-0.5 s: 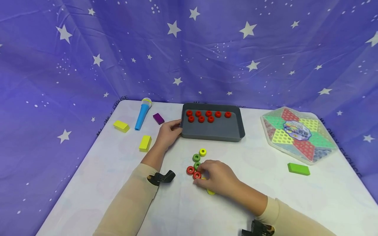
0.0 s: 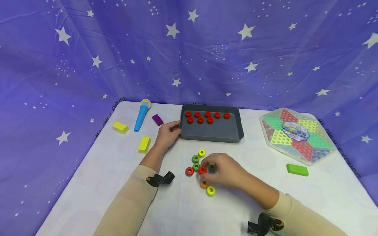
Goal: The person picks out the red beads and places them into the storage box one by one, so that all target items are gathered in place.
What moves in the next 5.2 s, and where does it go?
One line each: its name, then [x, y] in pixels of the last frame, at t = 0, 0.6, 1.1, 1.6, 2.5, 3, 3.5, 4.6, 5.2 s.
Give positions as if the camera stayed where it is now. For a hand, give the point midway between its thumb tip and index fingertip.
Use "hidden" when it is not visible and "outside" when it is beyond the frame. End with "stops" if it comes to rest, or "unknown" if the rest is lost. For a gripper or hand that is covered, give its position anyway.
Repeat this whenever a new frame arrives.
red ring bead: [203, 171] [221, 128] [221, 118] stops
red ring bead: [189, 172] [189, 172] [189, 172] [189, 172] [189, 172] [189, 172] [193, 169] [229, 118] [233, 121]
right hand: [203, 175] [222, 131] [223, 119] [222, 121] [210, 138] [189, 176] [193, 173] [231, 119] [235, 121]

